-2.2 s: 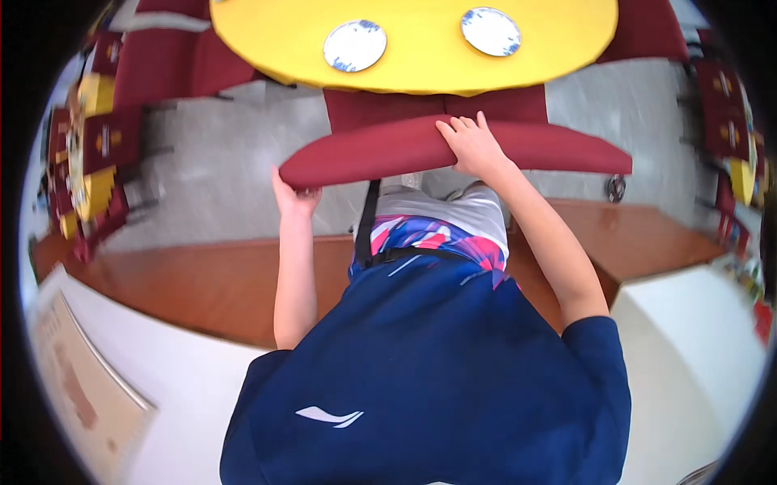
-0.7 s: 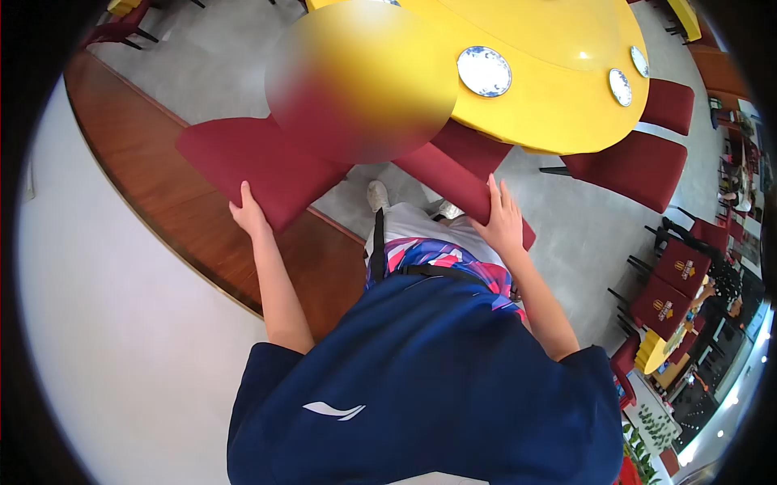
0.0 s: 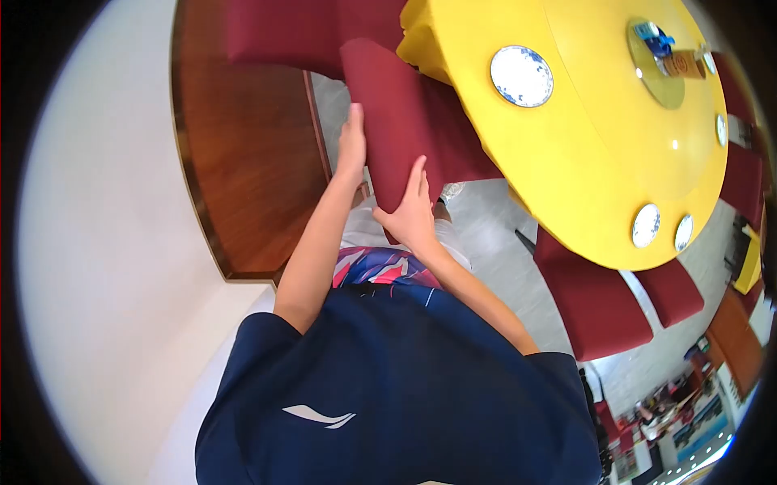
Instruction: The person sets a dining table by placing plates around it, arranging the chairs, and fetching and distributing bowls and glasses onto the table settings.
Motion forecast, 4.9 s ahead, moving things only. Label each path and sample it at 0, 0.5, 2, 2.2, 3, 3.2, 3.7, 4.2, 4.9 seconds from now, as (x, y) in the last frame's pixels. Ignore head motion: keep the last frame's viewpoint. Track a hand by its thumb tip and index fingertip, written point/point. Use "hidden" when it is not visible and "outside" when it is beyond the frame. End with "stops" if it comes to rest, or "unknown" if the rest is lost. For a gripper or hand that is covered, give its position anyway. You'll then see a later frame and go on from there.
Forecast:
red covered chair: (398, 121) (383, 128) (372, 174) (372, 174) (372, 174) (372, 174) hidden hidden hidden
left hand: (357, 105)/(373, 111) (368, 145)/(339, 121) (443, 220)/(434, 228) (598, 308)/(583, 306) (688, 318)/(693, 311) (702, 303)/(701, 296) (718, 259)/(713, 266) (753, 212)/(750, 214) (742, 145)/(740, 144)
right hand: (379, 208)/(427, 157) (352, 224)/(390, 177) (503, 359)/(497, 357) (526, 367)/(523, 364) (615, 361)/(611, 359) (646, 334)/(643, 332) (727, 274)/(723, 277) (749, 240)/(747, 242) unknown

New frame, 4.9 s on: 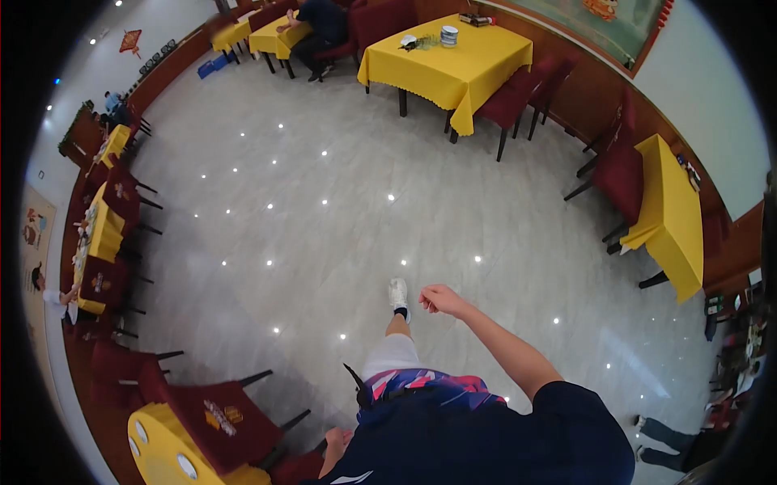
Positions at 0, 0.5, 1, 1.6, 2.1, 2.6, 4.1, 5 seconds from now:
left hand: (338, 428)/(339, 428) (335, 158)/(337, 164) (338, 129)/(339, 135) (371, 45)/(372, 48) (451, 28)/(449, 34) (453, 30)/(453, 36) (447, 30)/(450, 34) (445, 34)/(448, 39)
right hand: (423, 292)/(423, 305) (474, 204)/(470, 206) (434, 108)/(434, 112) (426, 50)/(422, 55) (454, 27)/(459, 37) (453, 35)/(456, 40) (454, 31)/(456, 34) (458, 41)/(460, 47)

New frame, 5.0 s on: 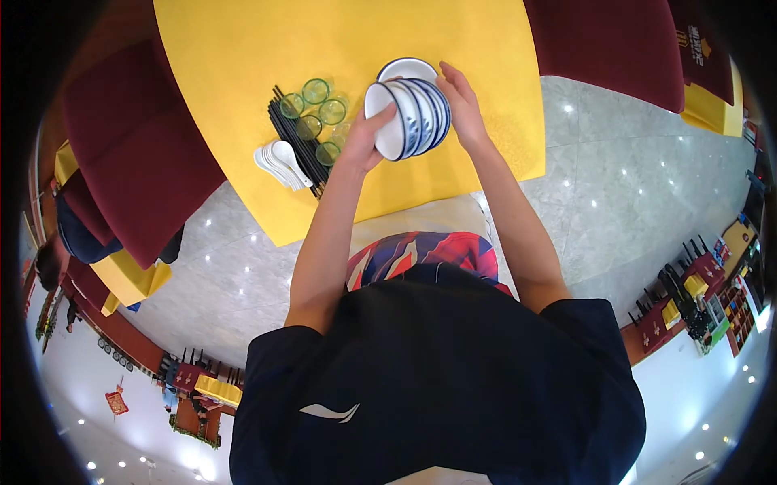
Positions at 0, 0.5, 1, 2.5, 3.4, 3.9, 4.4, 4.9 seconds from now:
tall stack of blue-and-white bowls: (407, 118) (397, 216) (390, 273) (504, 377) (520, 405) (498, 413) (500, 410) (510, 400)
blue-and-white bowl: (408, 73) (406, 90) (421, 136) (492, 394) (503, 413) (480, 418) (481, 415) (495, 406)
left hand: (396, 110)/(396, 86) (386, 203)/(403, 164) (380, 265)/(403, 232) (516, 375)/(513, 372) (520, 409)/(515, 403) (502, 415)/(498, 412) (501, 412)/(501, 409) (511, 402)/(513, 399)
right hand: (442, 77)/(440, 64) (417, 82)/(424, 73) (431, 123)/(427, 110) (490, 387)/(493, 379) (501, 412)/(500, 406) (479, 419)/(479, 415) (481, 417)/(479, 414) (494, 409)/(493, 406)

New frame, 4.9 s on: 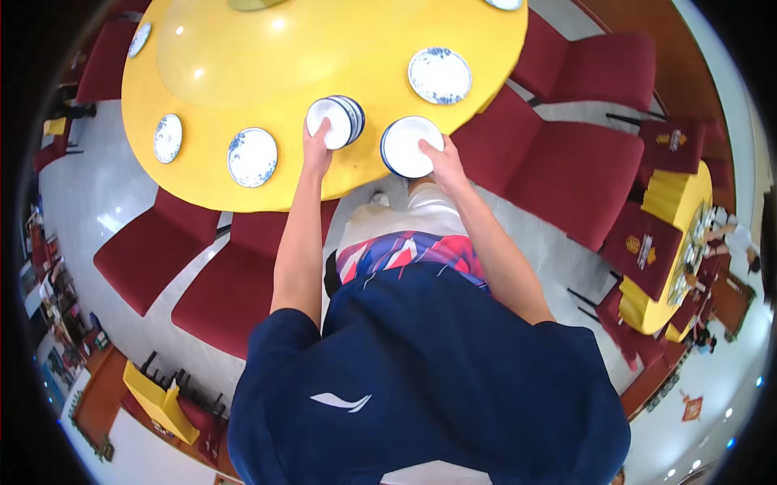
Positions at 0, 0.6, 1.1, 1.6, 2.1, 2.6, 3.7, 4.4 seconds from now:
blue-and-white bowl: (412, 147) (431, 88) (443, 73) (441, 75) (433, 79) (433, 73) stops
left hand: (328, 121)/(322, 111) (331, 108)/(325, 98) (324, 111)/(317, 107) (324, 110)/(316, 107) (324, 111)/(317, 109) (323, 111)/(313, 108) (316, 126)/(309, 134) (306, 125)/(305, 127)
right hand: (420, 142)/(424, 135) (436, 76)/(443, 71) (452, 64)/(458, 62) (451, 70)/(462, 68) (444, 72)/(454, 72) (455, 64)/(460, 61) outside (501, 49)/(508, 44)

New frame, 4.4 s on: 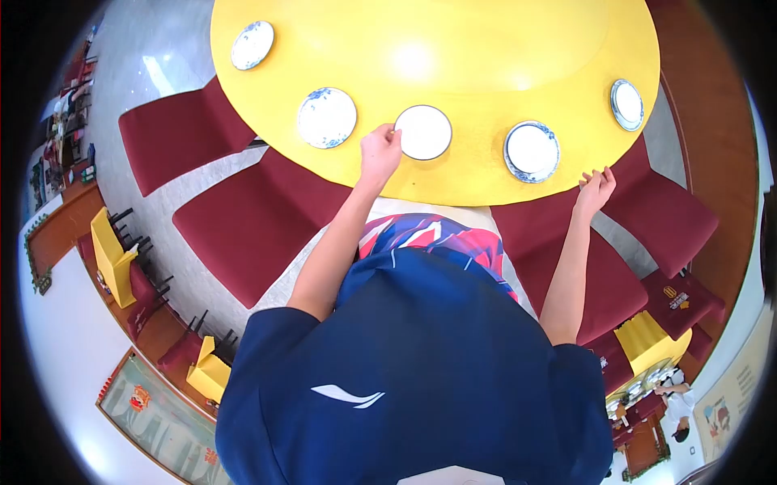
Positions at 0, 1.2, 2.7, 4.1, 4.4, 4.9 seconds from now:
tall stack of blue-and-white bowls: (422, 133) (422, 133) (422, 133) (422, 133) (423, 134) (448, 163)
blue-and-white bowl: (422, 131) (315, 113) stops
left hand: (398, 131)/(395, 130) (296, 119)/(296, 122) (234, 61)/(230, 60) (382, 143)/(369, 136) (420, 127)/(405, 123) (433, 153)/(436, 149)
right hand: (597, 171)/(605, 168) (444, 137)/(455, 135) (359, 117)/(384, 98) (562, 161)/(557, 166) (532, 151)/(528, 153) (456, 168)/(466, 135)

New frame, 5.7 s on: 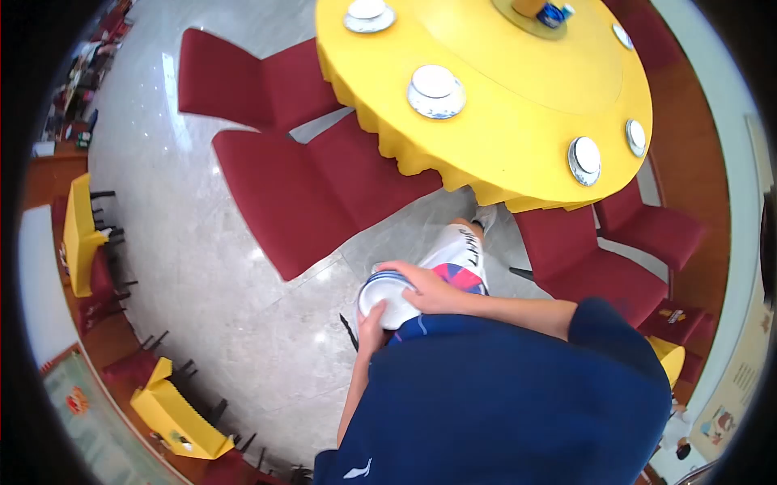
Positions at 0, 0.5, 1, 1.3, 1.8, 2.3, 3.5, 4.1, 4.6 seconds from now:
tall stack of blue-and-white bowls: (388, 298) (249, 340) (136, 260) (108, 192) (119, 93) (171, 6) outside outside outside
left hand: (385, 302)/(378, 285) (251, 343)/(259, 332) (137, 262)/(148, 254) (108, 198)/(116, 189) (121, 89)/(133, 80) (176, 6)/(185, 8) outside outside outside
right hand: (409, 291)/(383, 268) (252, 330)/(232, 318) (141, 255)/(134, 241) (115, 189)/(114, 177) (127, 95)/(134, 80) (175, 8)/outside outside outside outside

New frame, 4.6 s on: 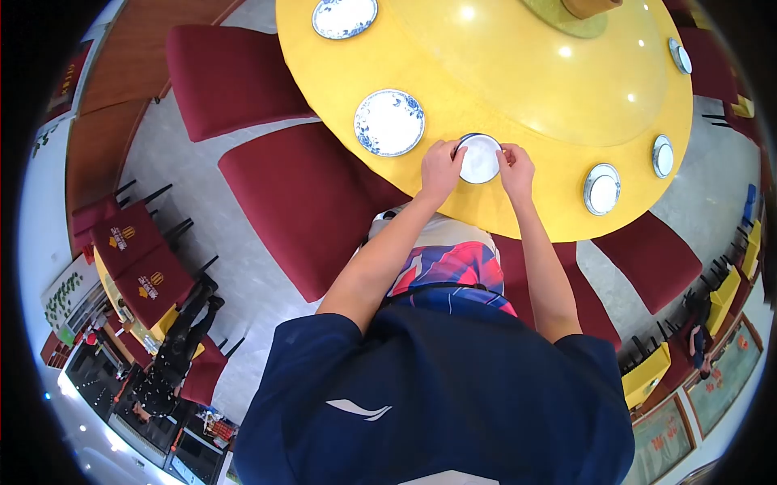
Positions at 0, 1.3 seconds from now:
blue-and-white bowl: (478, 158) (382, 113)
left hand: (466, 150)/(459, 145) (342, 147)/(345, 142)

